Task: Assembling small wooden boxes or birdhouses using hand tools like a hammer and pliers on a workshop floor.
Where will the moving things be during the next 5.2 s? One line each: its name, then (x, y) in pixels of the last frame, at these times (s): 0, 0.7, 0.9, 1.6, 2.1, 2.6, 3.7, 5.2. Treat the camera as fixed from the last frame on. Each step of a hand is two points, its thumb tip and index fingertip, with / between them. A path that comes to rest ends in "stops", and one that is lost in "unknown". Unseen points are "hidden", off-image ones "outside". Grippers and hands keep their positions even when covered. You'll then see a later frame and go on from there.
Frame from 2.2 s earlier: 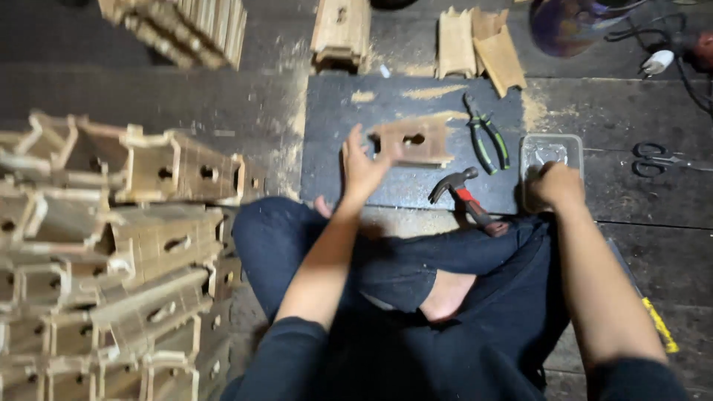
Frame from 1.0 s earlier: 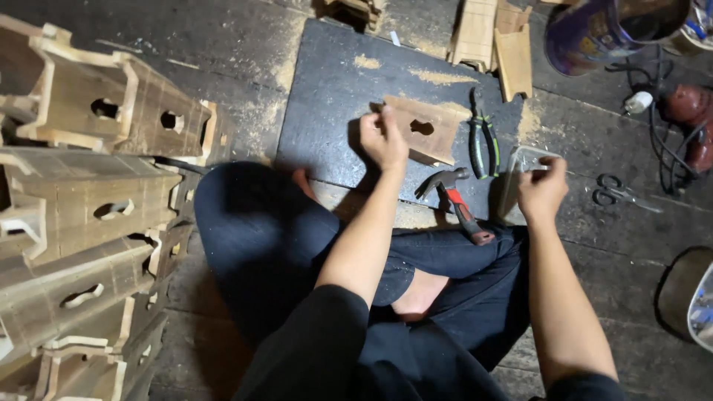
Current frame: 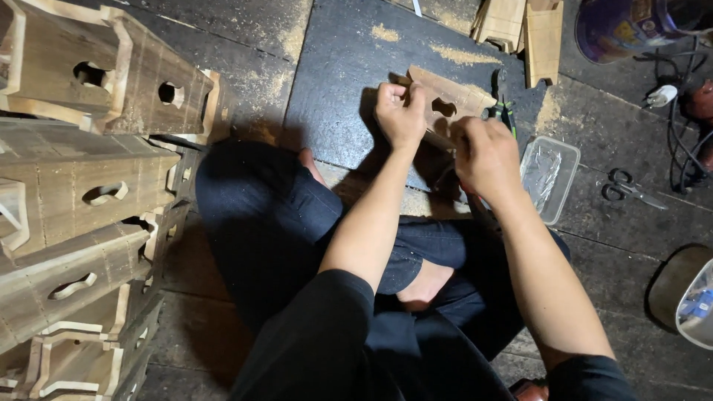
claw hammer with red and black handle: (467, 196) (467, 196) (467, 196) (467, 196) (467, 196) (467, 196) (467, 196) (527, 167)
right hand: (457, 136)/(458, 132) (470, 147)/(455, 135) (477, 135)/(462, 128) (461, 133)/(461, 133) (462, 137)/(455, 132) (460, 137)/(454, 129) (460, 160)/(465, 161) (522, 190)/(534, 162)

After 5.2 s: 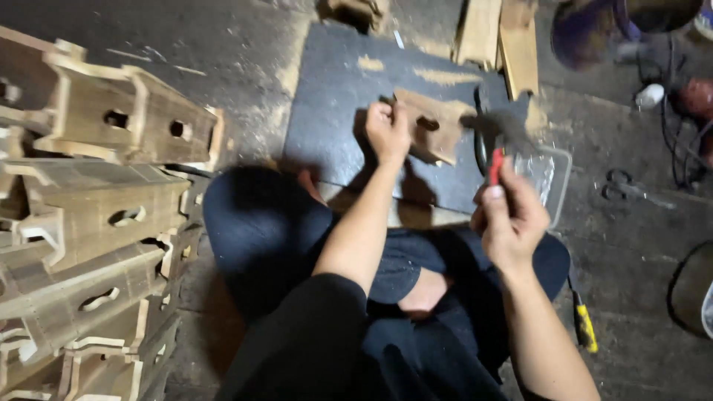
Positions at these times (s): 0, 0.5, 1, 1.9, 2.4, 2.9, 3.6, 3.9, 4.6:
wooden box with keyhole cutout: (429, 127) (432, 126) (431, 126) (434, 134) (436, 134) (436, 124) (439, 129) (426, 134) (416, 143)
claw hammer with red and black handle: (496, 165) (487, 171) (483, 169) (519, 188) (498, 175) (487, 164) (476, 177) (477, 183) (436, 229)
left hand: (401, 104)/(394, 112) (402, 103)/(393, 111) (399, 105)/(391, 112) (421, 161)/(443, 110) (425, 157)/(442, 108) (429, 152)/(445, 102) (430, 152)/(444, 107) (431, 157)/(431, 112) (391, 136)/(388, 119)
right hand: (496, 187)/(503, 160) (488, 185)/(486, 172) (487, 192)/(484, 175) (504, 219)/(527, 185) (487, 197)/(500, 170) (479, 189)/(482, 170) (473, 198)/(477, 180) (473, 207)/(477, 189) (493, 201)/(491, 197)

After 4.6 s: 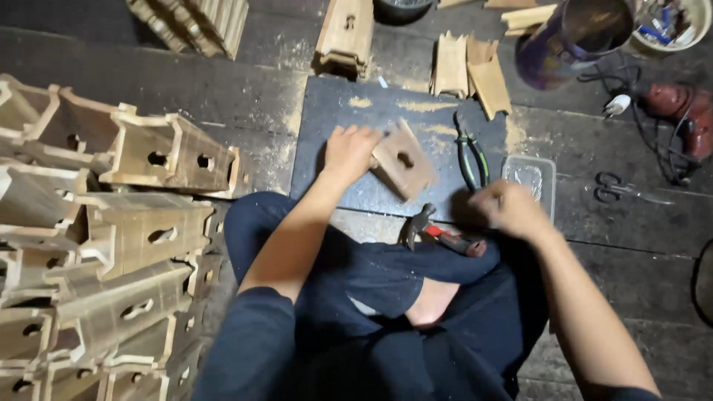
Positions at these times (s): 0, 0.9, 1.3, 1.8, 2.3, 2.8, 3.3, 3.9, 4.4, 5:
wooden box with keyhole cutout: (402, 160) (419, 151) (420, 157) (418, 156) (418, 158) (422, 156) (421, 161) (418, 157) (415, 156) (421, 157)
claw hammer with red and black handle: (439, 234) (439, 234) (439, 234) (439, 234) (439, 234) (439, 234) (439, 234) (455, 203) (455, 176) (437, 190)
left hand: (380, 157)/(374, 144) (395, 187)/(400, 134) (397, 191)/(405, 140) (399, 193)/(406, 143) (403, 191)/(406, 142) (399, 188)/(409, 143) (400, 193)/(407, 146) (403, 194)/(410, 151) (401, 191)/(409, 149) (404, 196)/(411, 153)
right hand: (482, 203)/(480, 202) (536, 181)/(538, 182) (453, 170)/(454, 169) (417, 172)/(417, 174) (414, 176)/(417, 179) (413, 179)/(411, 176) (424, 193)/(433, 178) (445, 236)/(456, 196) (457, 200)/(454, 175) (437, 213)/(438, 189)

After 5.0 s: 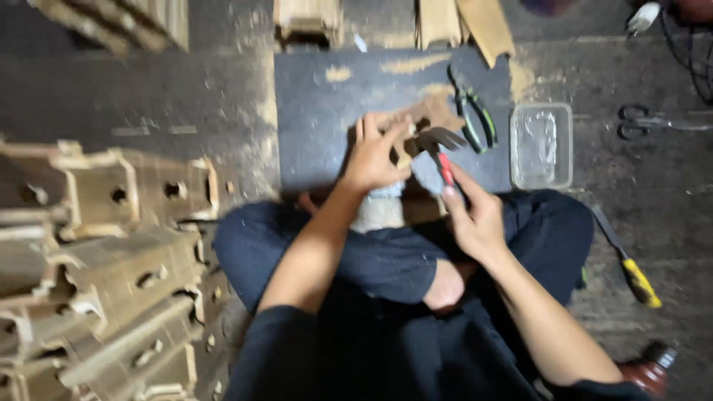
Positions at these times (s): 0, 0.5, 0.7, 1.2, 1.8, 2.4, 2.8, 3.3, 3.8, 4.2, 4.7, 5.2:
claw hammer with red and black handle: (444, 167) (469, 174) (464, 173) (436, 171) (436, 171) (439, 203) stops
left hand: (408, 170)/(410, 119) (407, 173)/(409, 129) (408, 173)/(409, 125) (407, 171)/(409, 121) (405, 170)/(409, 120) (403, 159)/(401, 101) (402, 161)/(406, 105) stops
right hand: (447, 192)/(445, 165) (460, 199)/(466, 177) (462, 193)/(465, 170) (440, 193)/(438, 172) (445, 197)/(445, 177) (450, 218)/(454, 209) (535, 134)/(535, 124) (524, 146)/(537, 140) (531, 123)/(527, 108) (434, 150)/(422, 138) (432, 149)/(424, 134) (439, 136)/(438, 136)

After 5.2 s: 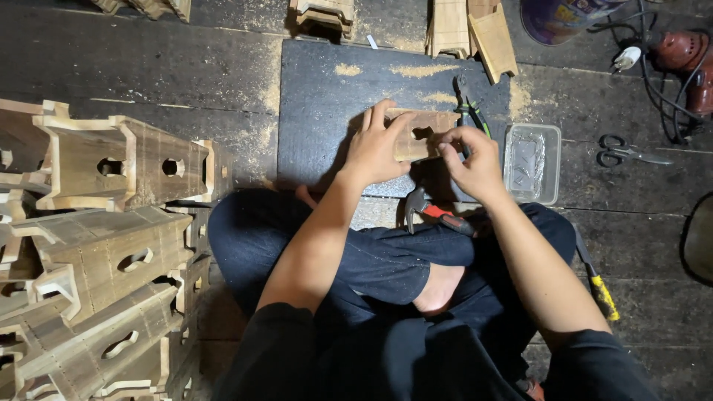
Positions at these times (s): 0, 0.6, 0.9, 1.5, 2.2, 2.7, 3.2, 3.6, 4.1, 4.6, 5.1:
wooden box with keyhole cutout: (421, 134) (423, 135) (422, 134) (419, 133) (425, 135) (425, 129) (419, 131) (422, 135) (424, 137) (426, 149) (422, 145)
claw hammer with red and black handle: (435, 213) (435, 213) (435, 213) (439, 203) (492, 175) (462, 171) (479, 184) (464, 186) (438, 217) (425, 217) (425, 217)
left hand: (406, 165)/(412, 117) (408, 166)/(414, 118) (406, 165)/(414, 117) (408, 166)/(422, 141) (416, 164)/(415, 143) (417, 161)/(415, 139) (412, 164)/(412, 142) (413, 165)/(412, 142) (412, 166)/(416, 143) stops
right hand: (443, 145)/(441, 144) (430, 152)/(433, 153) (426, 153)/(432, 152) (454, 221)/(452, 208) (487, 197)/(500, 172) (463, 192)/(467, 175) (472, 200)/(476, 186) (460, 208)/(464, 193) (448, 222)/(457, 220) (444, 187)/(479, 127) (431, 188)/(455, 138)

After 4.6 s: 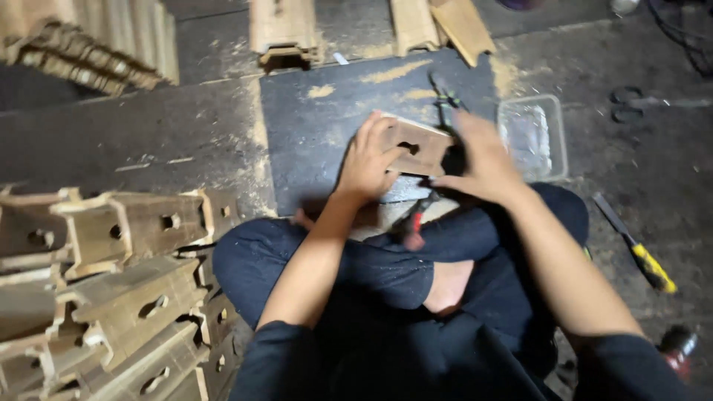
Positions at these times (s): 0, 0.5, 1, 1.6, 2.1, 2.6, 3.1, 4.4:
wooden box with keyhole cutout: (410, 148) (405, 145) (396, 119) (420, 123) (419, 119) (423, 121) (424, 123) (428, 114)
claw hammer with red and black handle: (417, 219) (417, 219) (417, 219) (417, 219) (417, 219) (417, 219) (417, 219) (461, 163)
left hand: (397, 171)/(404, 152) (395, 171)/(399, 150) (452, 141)/(414, 99) (406, 164)/(394, 120) (408, 162)/(400, 115) (410, 162)/(404, 118) (412, 163)/(405, 126) (414, 155)/(411, 120)
right hand: (433, 184)/(455, 116) (425, 186)/(437, 130) (512, 153)/(521, 148) (509, 122)/(508, 119) (414, 142)/(417, 144) (412, 146)/(419, 148) (407, 150)/(410, 153) (464, 183)/(461, 151)

